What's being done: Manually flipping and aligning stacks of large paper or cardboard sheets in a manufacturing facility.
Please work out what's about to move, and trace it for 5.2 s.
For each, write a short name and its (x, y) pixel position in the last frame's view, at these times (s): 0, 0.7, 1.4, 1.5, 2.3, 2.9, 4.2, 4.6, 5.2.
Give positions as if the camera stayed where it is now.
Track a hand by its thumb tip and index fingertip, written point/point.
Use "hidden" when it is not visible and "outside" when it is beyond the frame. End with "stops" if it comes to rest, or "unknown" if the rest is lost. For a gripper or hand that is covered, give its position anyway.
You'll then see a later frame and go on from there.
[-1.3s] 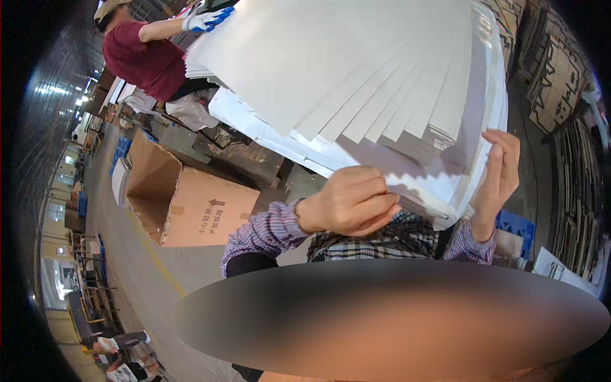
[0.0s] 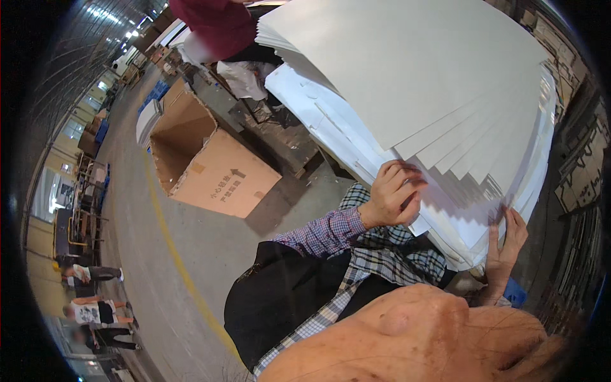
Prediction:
left hand: (413, 195)/(423, 181) (409, 194)/(418, 178) (407, 194)/(415, 180) (406, 196)/(414, 182) (409, 200)/(419, 187) (410, 193)/(422, 178) (410, 189)/(422, 176) (410, 192)/(418, 177) (371, 136)/(387, 125)
right hand: (494, 226)/(506, 209) (496, 223)/(508, 205) (495, 225)/(506, 206) (493, 227)/(504, 208) (495, 230)/(505, 211) (495, 223)/(506, 206) (496, 223)/(508, 204) (494, 222)/(506, 204) (496, 209)/(508, 192)

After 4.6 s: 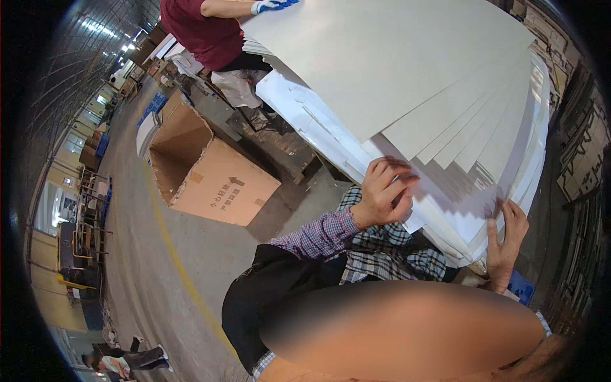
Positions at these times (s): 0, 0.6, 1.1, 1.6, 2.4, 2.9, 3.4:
fanned bunch of large grey-white cardboard sheets: (401, 72) (401, 72) (401, 72) (411, 56) (411, 55) (521, 73) (576, 137)
left hand: (406, 194)/(414, 179) (363, 142)/(376, 130) (424, 116)/(434, 110) (432, 121)/(444, 111) (447, 126)/(460, 116) (564, 190)/(570, 196) (580, 259)/(588, 258)
right hand: (492, 221)/(503, 202) (493, 208)/(505, 190) (497, 203)/(507, 185) (495, 201)/(505, 183) (497, 198)/(509, 182) (536, 226)/(543, 213) (555, 274)/(563, 264)

